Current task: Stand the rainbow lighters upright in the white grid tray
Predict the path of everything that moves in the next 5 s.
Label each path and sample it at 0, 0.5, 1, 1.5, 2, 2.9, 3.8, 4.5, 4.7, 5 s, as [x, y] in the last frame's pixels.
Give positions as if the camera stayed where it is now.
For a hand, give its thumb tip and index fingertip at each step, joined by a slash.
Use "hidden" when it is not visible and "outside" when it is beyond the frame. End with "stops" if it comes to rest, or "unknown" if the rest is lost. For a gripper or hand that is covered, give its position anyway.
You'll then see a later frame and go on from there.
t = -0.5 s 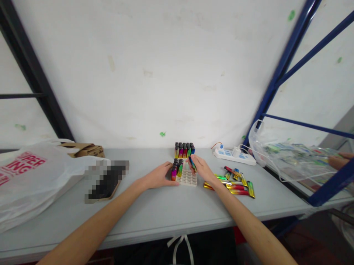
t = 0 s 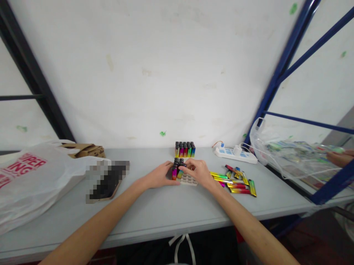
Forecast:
red rainbow lighter: hidden hidden hidden hidden [211, 161] [198, 155] [187, 164] [180, 173] stops
green rainbow lighter: [252, 188] [252, 188] [245, 181] [238, 175] stops
right hand: [179, 169]/[184, 170] [187, 164]/[192, 167] [223, 183]/[220, 170] [212, 172]/[208, 164] [210, 162]/[208, 161] [190, 152]/[196, 161] [184, 159]/[188, 164] [177, 179]/[184, 179] [188, 163]/[193, 170] [199, 164]/[199, 164]

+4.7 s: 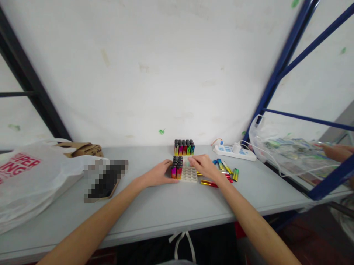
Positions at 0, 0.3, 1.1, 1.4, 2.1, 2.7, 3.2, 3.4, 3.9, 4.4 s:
red rainbow lighter: [202, 164] [200, 163] [200, 153] [200, 151] [199, 156] [191, 161] [186, 163] stops
green rainbow lighter: hidden hidden [196, 166] [196, 166] [196, 166] hidden hidden hidden [196, 165] [199, 150]
right hand: [187, 161]/[192, 168] [198, 162]/[199, 162] [196, 149]/[199, 155] [196, 149]/[197, 155] [193, 154]/[198, 161] [188, 155]/[190, 163] [184, 163]/[188, 166] [183, 165]/[185, 167] [193, 164]/[194, 162] [195, 152]/[195, 150]

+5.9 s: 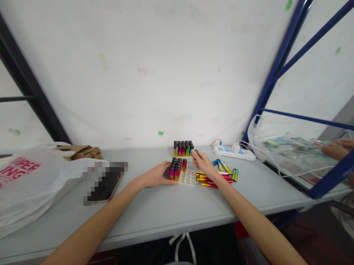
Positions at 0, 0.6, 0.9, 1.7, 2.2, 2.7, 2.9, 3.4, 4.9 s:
green rainbow lighter: [197, 153] [198, 155] [198, 158] [187, 167] [185, 167] [186, 165] [184, 166] stops
right hand: [192, 150]/[196, 159] [191, 152]/[195, 161] [192, 156]/[196, 163] [186, 163]/[194, 169] [183, 166]/[192, 171] [184, 163]/[191, 169] [182, 167]/[189, 171] [204, 177]/[203, 162] [200, 150]/[198, 150]

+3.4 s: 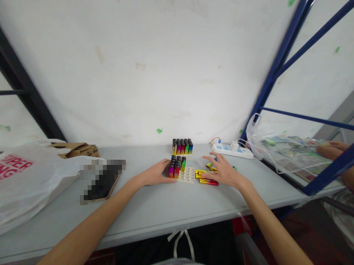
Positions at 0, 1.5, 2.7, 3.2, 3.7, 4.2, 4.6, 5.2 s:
blue rainbow lighter: hidden [202, 149] [195, 154] [184, 167] stops
silver-gold lighter: hidden hidden hidden hidden hidden hidden [204, 156] [196, 157]
right hand: [203, 175]/[203, 160] [199, 148]/[197, 148] [190, 153]/[191, 157] [182, 165]/[190, 168] [188, 159]/[192, 165] [196, 160]/[196, 162] [199, 148]/[194, 150] [194, 150]/[198, 157]

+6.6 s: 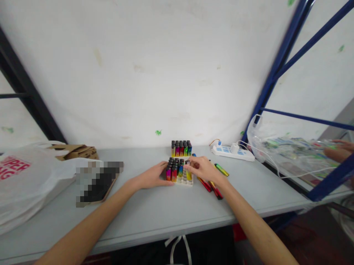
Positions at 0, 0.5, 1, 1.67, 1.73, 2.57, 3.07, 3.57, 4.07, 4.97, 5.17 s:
silver-gold lighter: [188, 171] [181, 174] [180, 173] [180, 173] [180, 173] [180, 173] [180, 173] hidden hidden hidden hidden
blue rainbow lighter: [194, 155] [194, 155] [194, 155] [195, 155] [195, 155] [197, 158] [195, 155] [181, 170] [179, 177] stops
green rainbow lighter: [213, 167] [213, 167] [213, 167] [213, 167] [213, 167] [213, 167] [213, 167] [213, 167] [213, 167] [196, 153] [197, 156]
right hand: [184, 166]/[189, 169] [181, 168]/[188, 173] [194, 158]/[194, 151] unknown

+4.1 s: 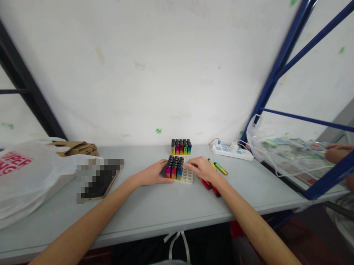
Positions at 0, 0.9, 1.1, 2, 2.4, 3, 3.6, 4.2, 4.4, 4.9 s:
green rainbow lighter: [212, 163] [196, 151] [197, 154] [201, 153] [195, 152] [185, 164] stops
purple rainbow lighter: [195, 168] [195, 168] [195, 168] [195, 168] [195, 168] [195, 166] [195, 164] [199, 154] stops
right hand: [185, 165]/[191, 171] [196, 151]/[193, 152] [193, 152]/[193, 154] [195, 152]/[199, 160] [191, 152]/[192, 159] [183, 165]/[190, 169] [191, 165]/[192, 165] [194, 150]/[196, 156] [196, 149]/[195, 156] [194, 153]/[200, 161]

